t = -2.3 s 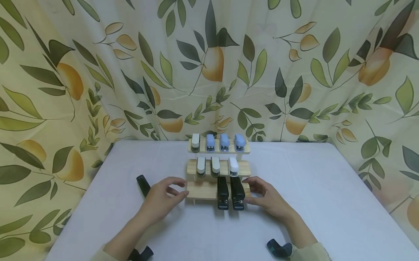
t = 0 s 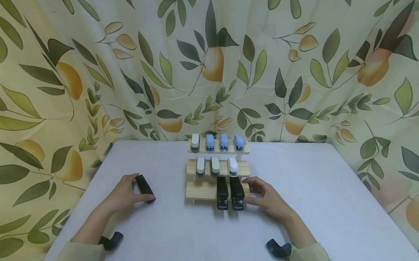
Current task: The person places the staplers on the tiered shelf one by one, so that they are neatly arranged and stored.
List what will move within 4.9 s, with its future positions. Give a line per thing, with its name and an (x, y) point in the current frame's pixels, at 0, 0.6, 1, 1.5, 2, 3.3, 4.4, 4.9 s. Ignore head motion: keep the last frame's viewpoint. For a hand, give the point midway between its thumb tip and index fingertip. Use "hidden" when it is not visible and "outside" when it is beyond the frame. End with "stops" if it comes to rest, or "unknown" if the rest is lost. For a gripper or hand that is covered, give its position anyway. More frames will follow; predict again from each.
black stapler: (145, 188) (145, 188) (144, 189) (143, 188) (144, 188) (155, 187) (169, 190) (174, 192)
left hand: (153, 185) (153, 187) (152, 187) (151, 185) (151, 185) (163, 183) (178, 186) (183, 188)

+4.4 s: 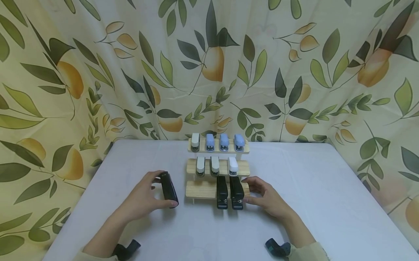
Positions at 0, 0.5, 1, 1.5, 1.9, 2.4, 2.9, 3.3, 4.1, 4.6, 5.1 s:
black stapler: (169, 189) (174, 191) (182, 193) (189, 195) (192, 195) (195, 195) (199, 195) (200, 195) (201, 191) stops
left hand: (178, 185) (183, 187) (192, 190) (197, 192) (200, 192) unknown

